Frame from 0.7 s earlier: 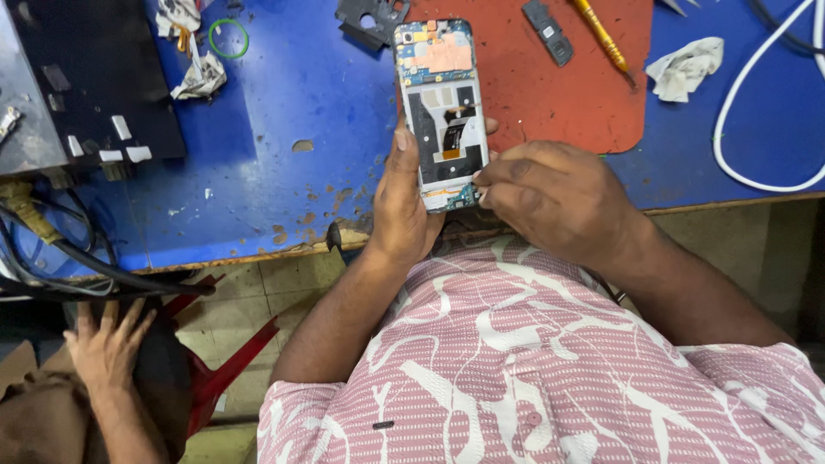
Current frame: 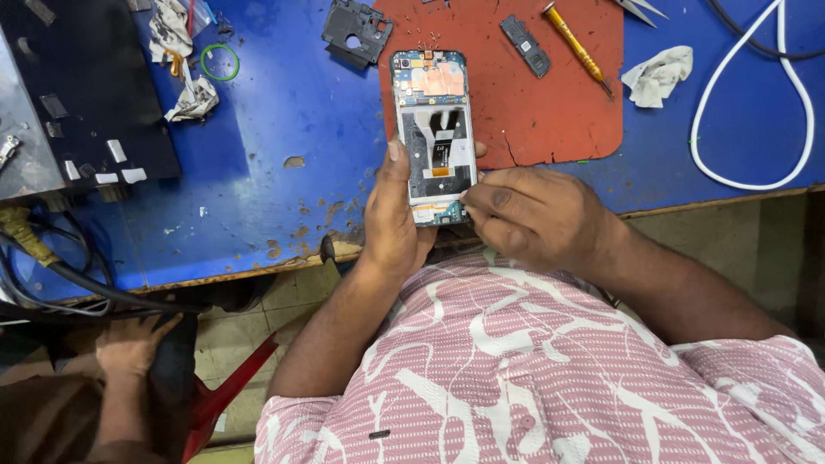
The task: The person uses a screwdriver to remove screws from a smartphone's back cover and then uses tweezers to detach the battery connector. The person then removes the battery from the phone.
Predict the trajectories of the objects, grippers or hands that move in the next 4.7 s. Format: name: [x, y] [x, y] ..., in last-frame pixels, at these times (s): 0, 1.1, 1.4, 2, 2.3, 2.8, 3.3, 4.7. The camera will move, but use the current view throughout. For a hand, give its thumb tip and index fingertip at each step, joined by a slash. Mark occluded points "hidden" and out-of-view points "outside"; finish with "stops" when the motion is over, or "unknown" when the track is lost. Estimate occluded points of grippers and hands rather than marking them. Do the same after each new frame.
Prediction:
opened smartphone: [434, 137] [429, 120] [463, 97] [442, 85] [458, 78] [456, 76] [470, 89] [475, 107]
left hand: [387, 144]/[444, 126] [381, 147]/[441, 116] [441, 169]/[402, 83] [326, 65]/outside [377, 67]/outside [385, 68]/outside [424, 92]/[511, 36] [436, 107]/[506, 45]
right hand: [470, 210]/[489, 216] [483, 202]/[495, 176] [494, 161]/[510, 122] [505, 132]/[520, 78] [499, 93]/[485, 67] [497, 84]/[476, 48] [549, 85]/[523, 74] [494, 131]/[491, 103]

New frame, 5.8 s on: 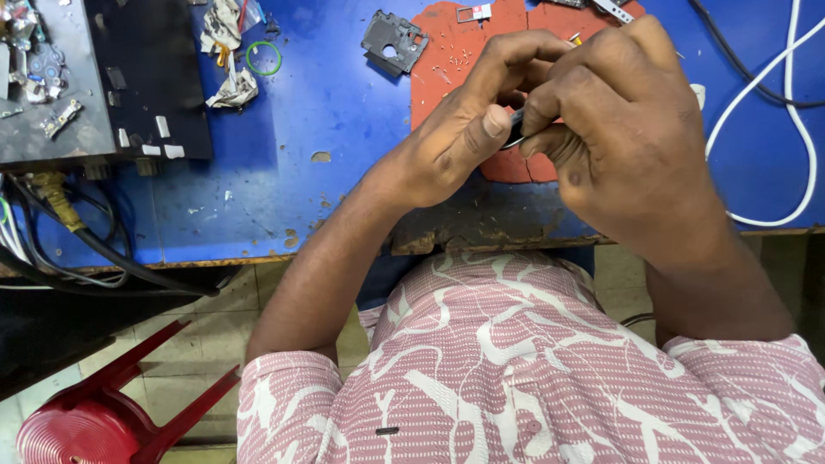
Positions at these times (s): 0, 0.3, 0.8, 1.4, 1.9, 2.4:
opened smartphone: [517, 125] [520, 124] [519, 121] [512, 118] [521, 107] [520, 103]
right hand: [521, 125]/[544, 121] [525, 123]/[549, 123] [530, 124]/[547, 124] [504, 151]/[518, 122] [514, 134]/[526, 130] [519, 133]/[520, 130]

